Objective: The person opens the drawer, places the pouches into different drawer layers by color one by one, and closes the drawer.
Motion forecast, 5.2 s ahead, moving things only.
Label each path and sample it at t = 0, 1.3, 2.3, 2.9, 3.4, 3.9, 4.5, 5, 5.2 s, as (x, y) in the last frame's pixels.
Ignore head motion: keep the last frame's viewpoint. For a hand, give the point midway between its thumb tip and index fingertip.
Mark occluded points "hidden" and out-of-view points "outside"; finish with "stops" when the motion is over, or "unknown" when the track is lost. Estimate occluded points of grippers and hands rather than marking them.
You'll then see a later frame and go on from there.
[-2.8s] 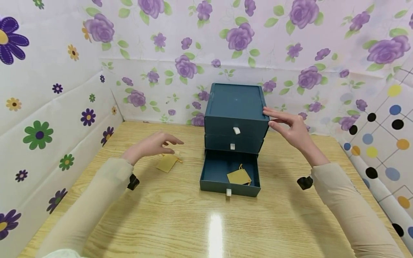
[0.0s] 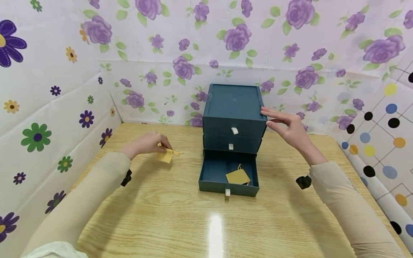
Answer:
yellow drawstring pouch: (166, 156) (186, 158) (212, 168) (225, 170) (235, 170) (241, 169) (242, 168) (239, 175) (239, 175)
left hand: (168, 151) (190, 154) (216, 163) (229, 166) (239, 168) (245, 168) (246, 166) stops

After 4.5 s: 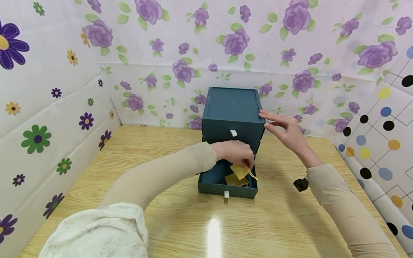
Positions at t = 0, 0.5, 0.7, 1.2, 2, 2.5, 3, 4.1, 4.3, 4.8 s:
left hand: (245, 168) (246, 166) (246, 166) (245, 167) (243, 165) (241, 162) (238, 161) (228, 170) (228, 176) (227, 187)

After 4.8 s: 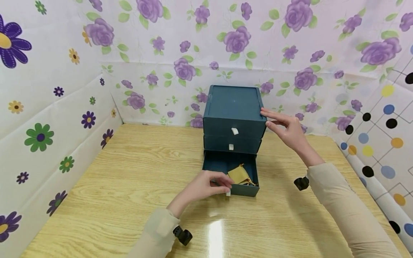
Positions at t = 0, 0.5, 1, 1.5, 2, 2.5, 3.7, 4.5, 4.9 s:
teal drawer with white pull tab: (229, 177) (229, 177) (229, 177) (229, 177) (228, 176) (228, 173) (229, 164) (230, 159) (230, 159)
left hand: (228, 185) (227, 194) (224, 198) (225, 196) (226, 192) (225, 187) (225, 173) (225, 165) (225, 163)

